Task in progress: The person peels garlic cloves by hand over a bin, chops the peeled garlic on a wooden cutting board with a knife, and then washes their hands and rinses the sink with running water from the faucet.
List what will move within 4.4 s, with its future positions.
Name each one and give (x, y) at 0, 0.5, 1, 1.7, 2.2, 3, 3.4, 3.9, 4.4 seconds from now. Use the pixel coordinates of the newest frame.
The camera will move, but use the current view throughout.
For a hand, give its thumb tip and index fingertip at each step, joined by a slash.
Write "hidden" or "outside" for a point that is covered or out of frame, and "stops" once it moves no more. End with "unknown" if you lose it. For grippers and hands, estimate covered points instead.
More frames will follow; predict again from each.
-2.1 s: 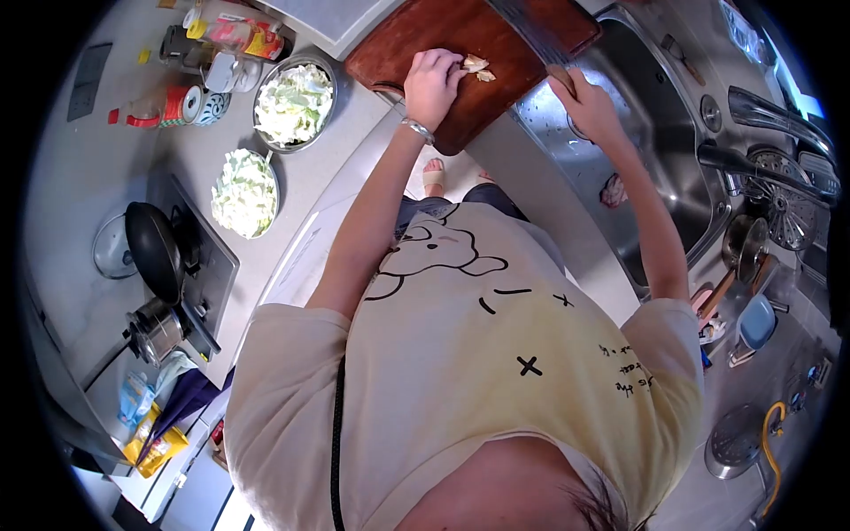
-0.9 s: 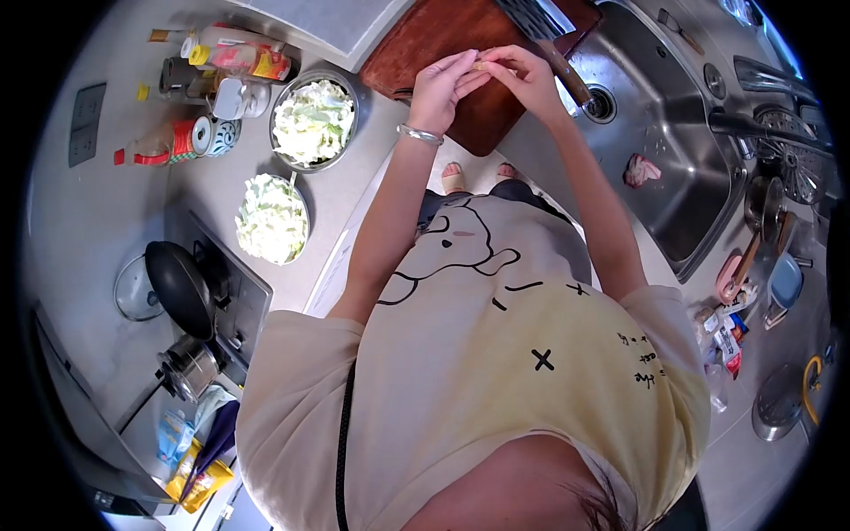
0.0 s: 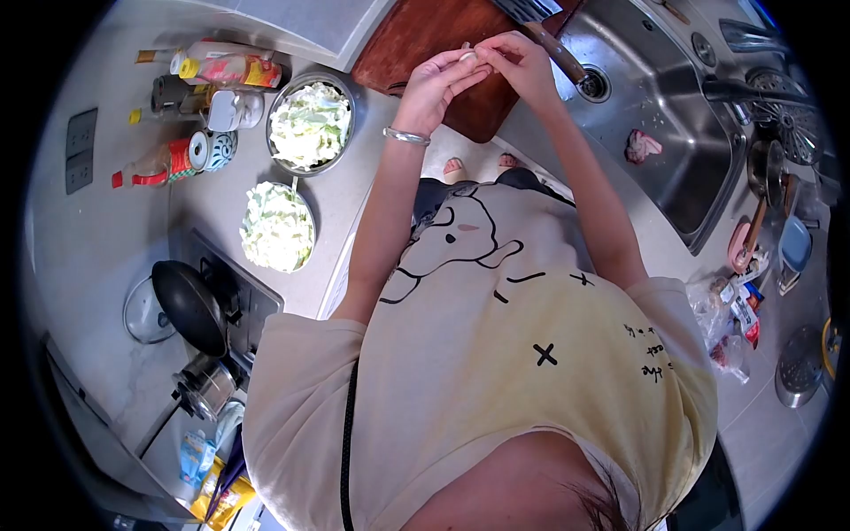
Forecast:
garlic clove: (469, 56) (466, 55) (448, 41) stops
small garlic clove: (497, 49) (497, 49) (497, 49) (468, 41) (468, 40) (470, 56) (472, 58) (476, 55) (470, 42)
left hand: (465, 58)/(476, 53) (454, 52)/(462, 44) (449, 38)/(443, 29) (456, 51)/(460, 45) (459, 51)/(457, 40) (459, 58)/(461, 49) (457, 57)/(462, 49) (452, 50)/(459, 41) (450, 45)/(453, 37)
right hand: (484, 51)/(481, 42) (477, 53)/(476, 46) (496, 52)/(496, 51) (471, 52)/(470, 45) (470, 50)/(474, 47) (471, 63)/(472, 56) (474, 63)/(479, 61) (477, 56)/(476, 49) (472, 50)/(473, 44)

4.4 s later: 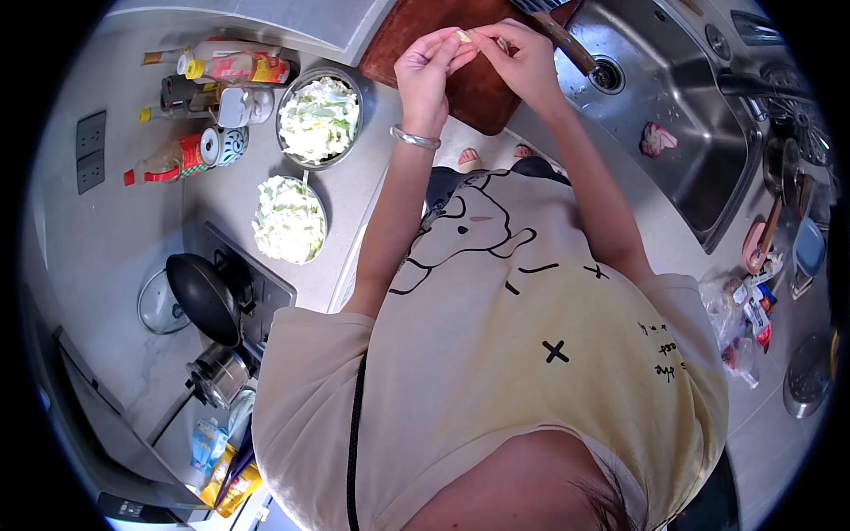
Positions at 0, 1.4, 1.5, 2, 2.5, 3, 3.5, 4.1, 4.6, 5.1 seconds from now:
garlic peels: (506, 46) hidden hidden hidden hidden (499, 47) (488, 54) (490, 49) (513, 48) hidden
right hand: (476, 42)/(476, 36) (473, 35)/(471, 34) (473, 38)/(476, 35) (475, 42)/(476, 39) (477, 45)/(480, 42) (476, 39)/(478, 33) (469, 52)/(472, 48) (474, 44)/(476, 44) (515, 35)/(502, 37) (471, 35)/(482, 35)

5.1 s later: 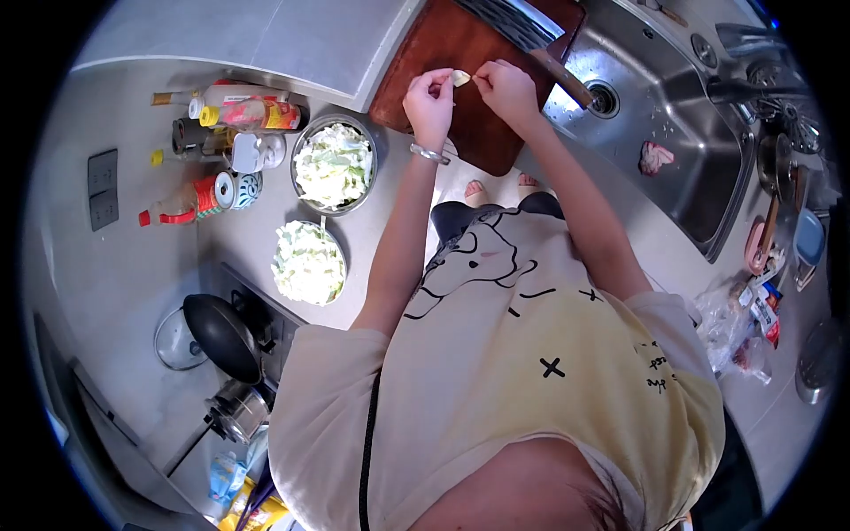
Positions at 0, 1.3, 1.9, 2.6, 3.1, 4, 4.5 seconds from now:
slim garlic clove: hidden (508, 90) (493, 85) (473, 79) (464, 80) stops
left hand: (451, 80)/(449, 72) (463, 77)/(462, 70) (473, 80)/(470, 66) (467, 85)/(467, 69) (473, 90)/(460, 74) (470, 92)/(459, 81) (457, 85)/(461, 75)
right hand: (475, 79)/(485, 78) (536, 71)/(531, 84) (507, 87)/(514, 86) (492, 76)/(485, 74) (488, 74)/(489, 86) (476, 84)/(473, 80) (481, 84)/(478, 79)

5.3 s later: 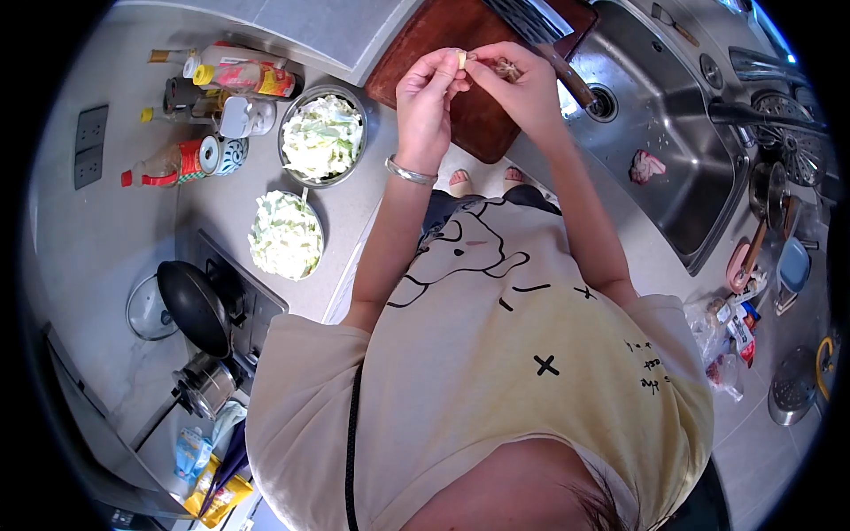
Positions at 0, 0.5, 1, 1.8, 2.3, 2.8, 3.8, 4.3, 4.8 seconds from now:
cleaver with wooden handle: (538, 28) (538, 28) (538, 28) (538, 28) (538, 28) (538, 28) (538, 28) (539, 29) (497, 63)
left hand: (448, 59)/(458, 53) (467, 61)/(463, 47) (466, 57)/(464, 43) (455, 65)/(454, 52) (460, 59)/(459, 57) (468, 67)/(476, 55) (476, 74)/(479, 64) (464, 79)/(468, 60) (452, 79)/(461, 71)
right hand: (473, 66)/(472, 58) (478, 66)/(483, 60) (484, 62)/(487, 55) (501, 74)/(488, 66) (616, 121)/(606, 122) (611, 281)/(608, 273) (673, 287)/(671, 275) (548, 70)/(543, 37) (534, 88)/(535, 76)

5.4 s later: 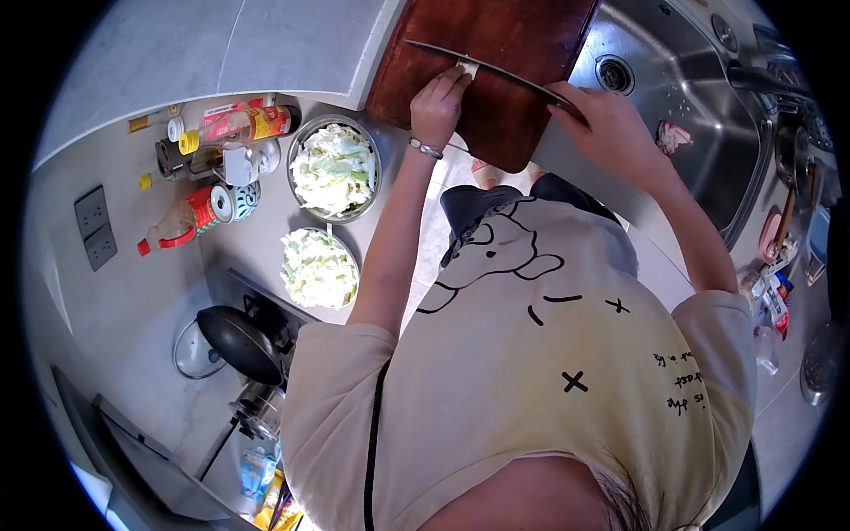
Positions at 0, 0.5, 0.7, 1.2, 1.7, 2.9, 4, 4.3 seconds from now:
cleaver with wooden handle: (502, 72) (513, 59) (516, 67) (511, 58) (511, 70) (491, 58) (483, 73) (475, 65)
right hand: (560, 111)/(556, 94) (571, 85)/(565, 68) (577, 97)/(568, 74) (572, 95)/(572, 82) (572, 100)/(573, 86) (540, 88)/(547, 79) (546, 97)/(536, 83) (521, 87)/(518, 76)

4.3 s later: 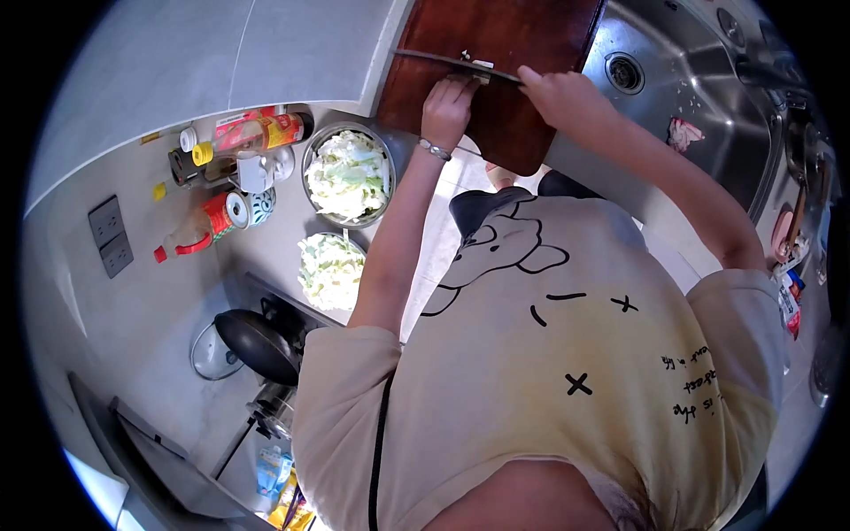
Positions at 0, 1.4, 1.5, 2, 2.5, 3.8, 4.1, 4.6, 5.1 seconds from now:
cleaver with wooden handle: (485, 70) (510, 88) (520, 96) (528, 106) (549, 70) (547, 25) stops
left hand: (467, 96)/(477, 81) (425, 116)/(423, 110) (431, 114)/(427, 107) (477, 63)/(470, 53) (444, 56)/(442, 51) (617, 53)/(632, 54) (689, 33)/(708, 50) (712, 28)/(723, 40) (703, 11)/(715, 21)
right hand: (532, 91)/(528, 80) (564, 104)/(563, 90) (573, 109)/(567, 93) (575, 114)/(558, 99) (595, 103)/(600, 91) (649, 93)/(649, 84) (712, 101)/(710, 92) (759, 121)/(755, 107) (747, 84)/(744, 63)

